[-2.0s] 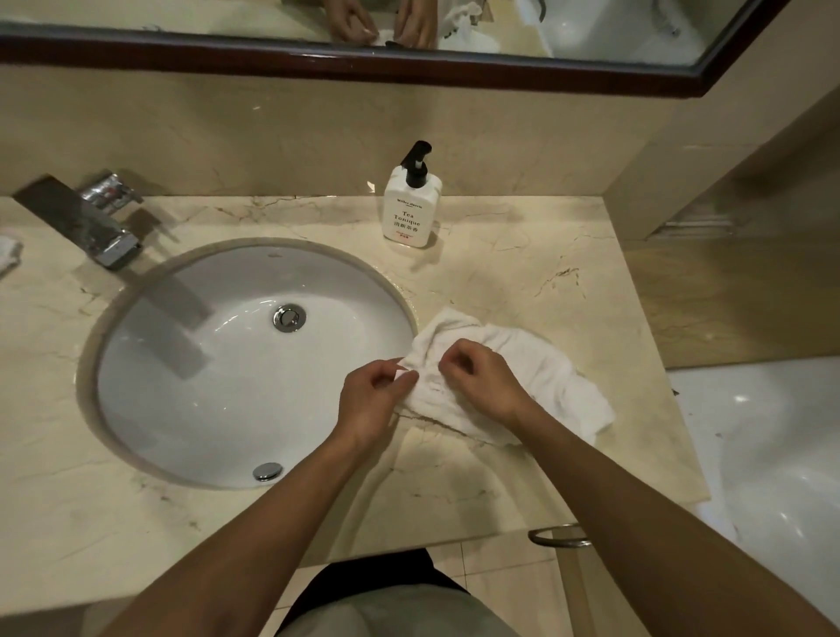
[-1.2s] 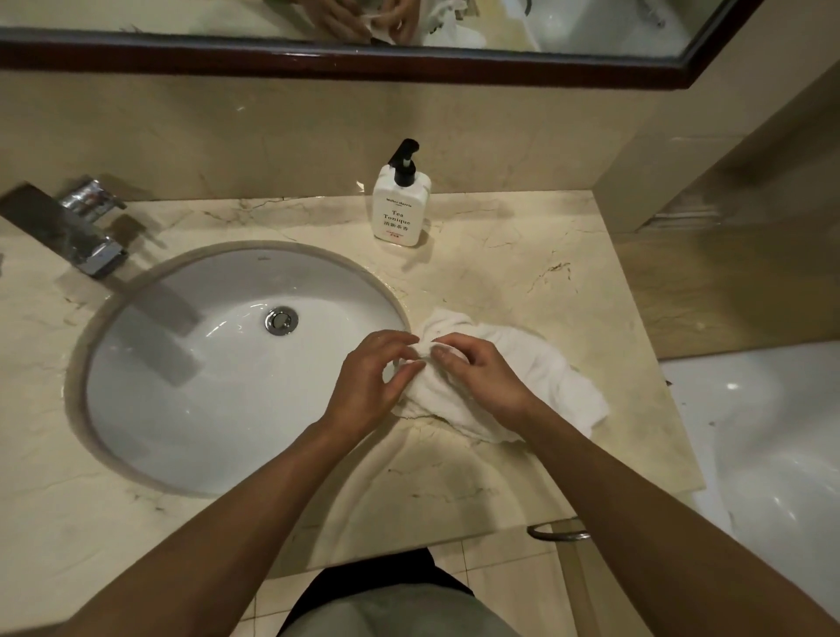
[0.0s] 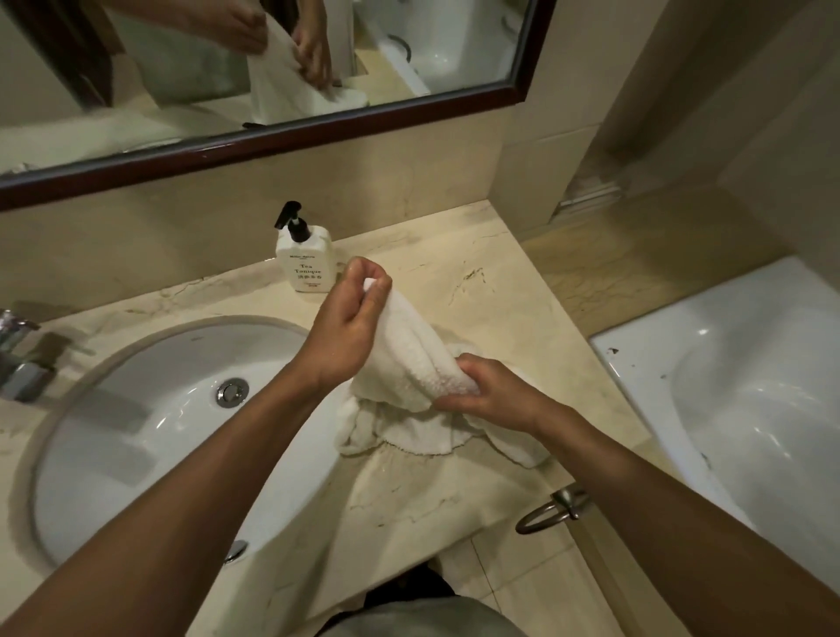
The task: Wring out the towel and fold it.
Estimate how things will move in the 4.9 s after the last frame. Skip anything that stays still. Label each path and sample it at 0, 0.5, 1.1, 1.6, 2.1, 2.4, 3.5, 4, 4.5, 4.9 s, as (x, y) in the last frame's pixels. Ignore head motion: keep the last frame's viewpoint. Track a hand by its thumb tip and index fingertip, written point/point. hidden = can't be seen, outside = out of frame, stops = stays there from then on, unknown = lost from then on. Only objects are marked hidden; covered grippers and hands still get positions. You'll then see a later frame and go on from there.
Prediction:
white towel with dark flower emblem: (417, 381) (417, 392) (427, 396) (440, 408) (445, 416) (455, 419) (470, 417) (460, 415) (464, 403) (441, 345)
left hand: (388, 279)/(388, 291) (433, 310)/(407, 329) (477, 407)/(478, 389) (477, 341)/(466, 358) (487, 377)/(486, 373) (518, 356)/(478, 380) (508, 373)/(513, 329) (487, 348)/(495, 352) (419, 354)/(420, 311) (339, 255)/(318, 262)
right hand: (433, 400)/(434, 385) (472, 453)/(475, 422) (493, 452)/(490, 440) (475, 428)/(474, 417) (495, 407)/(490, 398) (509, 404)/(520, 385) (518, 358)/(534, 352) (508, 381)/(518, 380) (573, 371)/(572, 351) (606, 289)/(627, 298)

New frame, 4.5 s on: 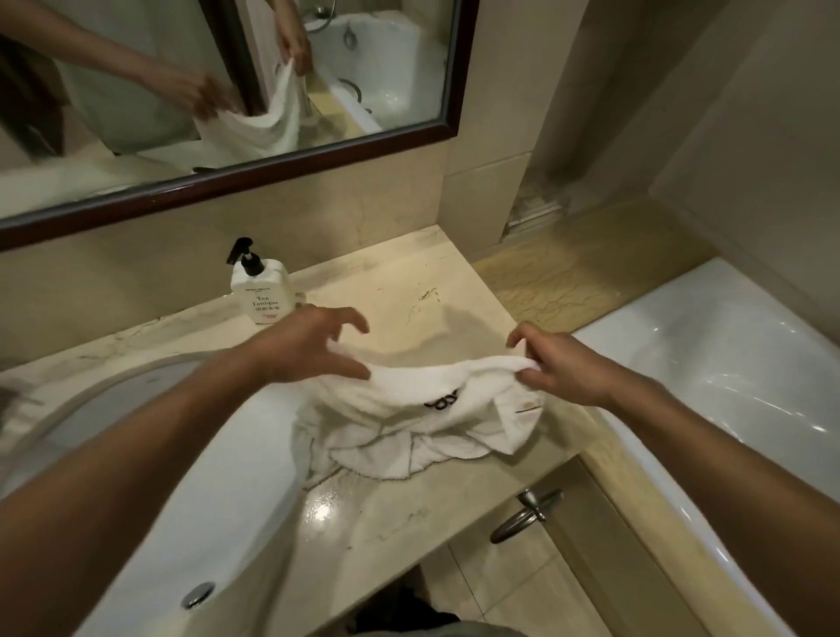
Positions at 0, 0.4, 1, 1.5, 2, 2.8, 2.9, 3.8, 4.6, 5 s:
white towel with dark flower emblem: (417, 414) (388, 360) (390, 291) (383, 307) (396, 316) (407, 373) (401, 383) (389, 389) (391, 279) (384, 257)
left hand: (370, 371)/(370, 331) (284, 284)/(266, 292) (214, 218)/(230, 212) (201, 197)/(202, 205) (192, 225)/(205, 232) (283, 384)/(289, 389) (297, 409)/(294, 415) (240, 398)/(237, 402) (179, 199)/(162, 195) (157, 166)/(189, 140)
right hand: (516, 375)/(512, 356) (534, 296)/(550, 303) (556, 203)/(550, 201) (547, 253)/(555, 253) (566, 243)/(560, 231) (523, 307)/(514, 313) (509, 338)/(498, 342) (501, 366)/(500, 369) (572, 177)/(609, 192) (575, 153)/(585, 175)

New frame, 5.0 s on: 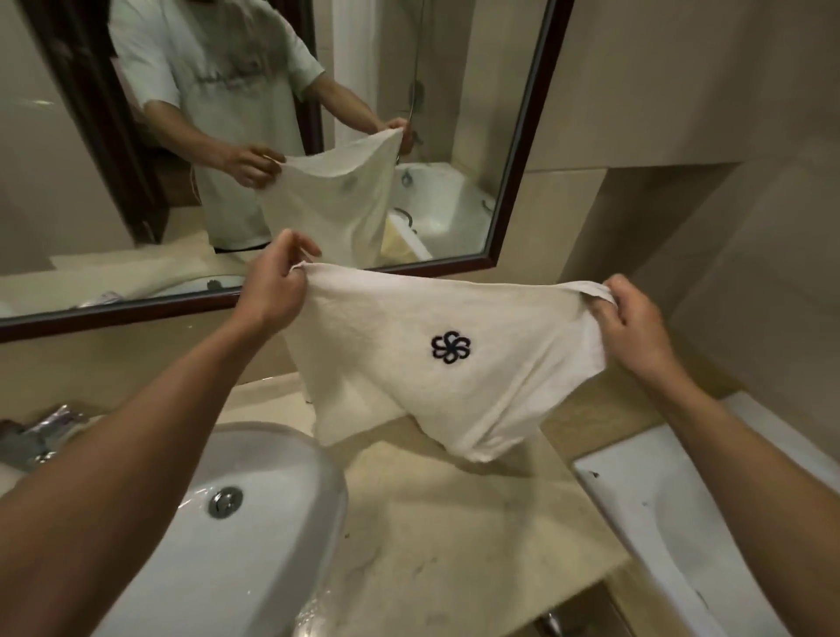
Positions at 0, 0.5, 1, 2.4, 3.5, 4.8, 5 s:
white towel with dark flower emblem: (440, 357) (435, 391) (420, 361) (362, 384) (396, 392) (449, 417) (436, 378)
left hand: (290, 277)/(316, 263) (491, 312)/(485, 298) (468, 275)/(455, 284) (406, 299)/(402, 301) (284, 314)/(291, 317) (342, 350)/(352, 345) (354, 316)/(340, 319)
right hand: (592, 296)/(600, 313) (456, 279)/(468, 271) (441, 433)/(452, 434) (427, 345)/(441, 307) (537, 318)/(531, 319) (529, 319)/(527, 324) (545, 280)/(543, 287)

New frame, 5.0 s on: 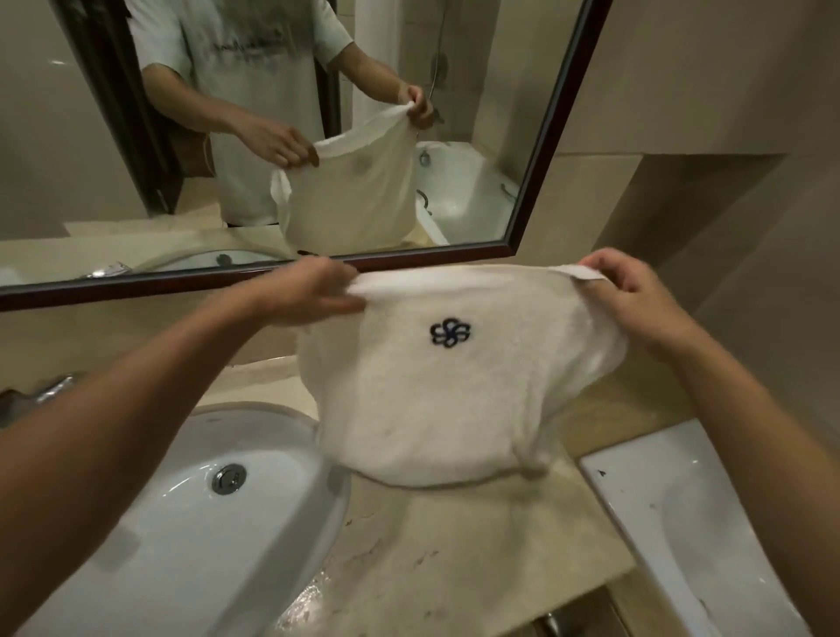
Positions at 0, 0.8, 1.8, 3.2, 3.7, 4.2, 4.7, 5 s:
white towel with dark flower emblem: (449, 374) (443, 428) (455, 409) (408, 413) (412, 427) (396, 407) (359, 425) (364, 417)
left hand: (366, 304)/(351, 305) (328, 409)/(333, 405) (359, 262)/(358, 257) (413, 318)/(409, 357) (422, 318)/(443, 329) (372, 294)/(381, 324) (392, 307)/(410, 325) (394, 340)/(391, 326)
right hand: (574, 276)/(571, 283) (555, 416)/(565, 412) (532, 311)/(522, 297) (430, 359)/(417, 367) (441, 347)/(433, 349) (451, 363)/(428, 368) (386, 369)/(381, 369) (417, 348)/(403, 352)

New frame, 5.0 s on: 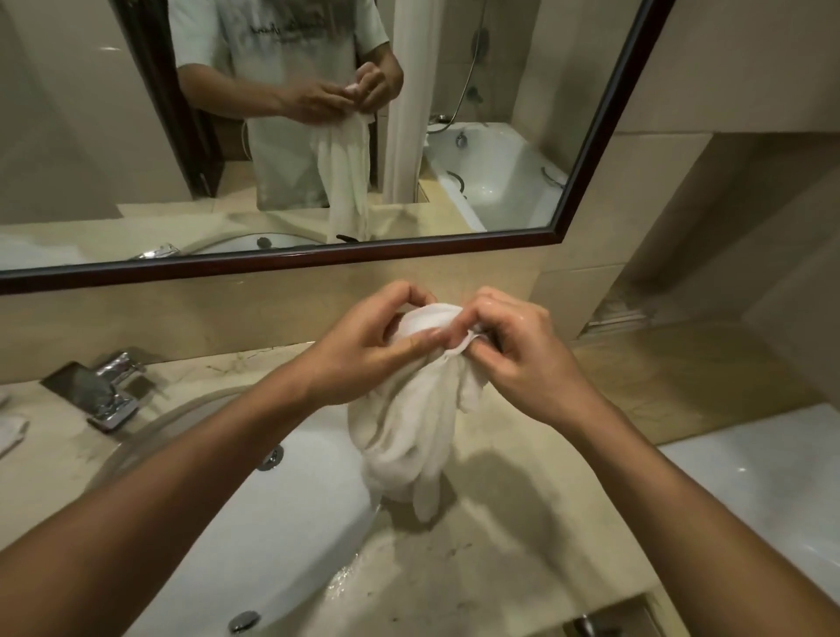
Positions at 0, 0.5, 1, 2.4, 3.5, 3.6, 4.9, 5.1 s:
white towel with dark flower emblem: (409, 410) (435, 397) (451, 389) (481, 310) (466, 475) (462, 459) (457, 438) (454, 442)
left hand: (445, 332)/(439, 317) (385, 351)/(399, 341) (387, 330)/(403, 331) (415, 237)/(432, 226) (391, 465)/(390, 486) (399, 417)/(408, 433) (396, 446)/(394, 453) (391, 450)/(390, 456)
right hand: (465, 340)/(452, 344) (512, 333)/(495, 332) (531, 323)/(519, 321) (575, 235)/(565, 224) (518, 467)/(510, 454) (508, 424)/(502, 417) (512, 491)/(520, 496) (509, 501)/(512, 497)

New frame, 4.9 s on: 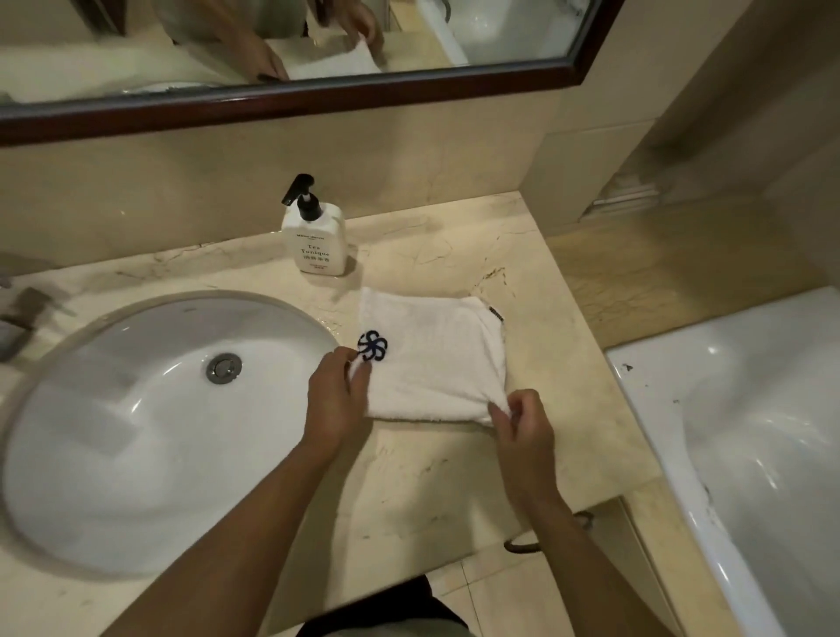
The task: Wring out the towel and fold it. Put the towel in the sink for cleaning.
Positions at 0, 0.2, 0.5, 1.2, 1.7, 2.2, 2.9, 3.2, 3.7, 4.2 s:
white towel with dark flower emblem: (430, 357) (428, 360) (431, 359) (430, 363) (449, 274) (436, 252) (434, 255) (432, 256) (446, 249) (446, 249)
left hand: (360, 363)/(359, 370) (355, 367)/(355, 373) (365, 380)/(355, 390) (387, 321)/(366, 339) (390, 225)/(388, 228) (428, 248)/(378, 211) (402, 257)/(386, 261) (410, 273)/(381, 243) (317, 326)/(321, 326) outside
right hand: (494, 406)/(503, 412) (490, 415)/(494, 409) (496, 415)/(503, 412) (457, 339)/(485, 350) (490, 219)/(499, 212) (477, 237)/(517, 230) (514, 237)/(504, 244) (483, 257)/(499, 240) (336, 330)/(331, 328) outside

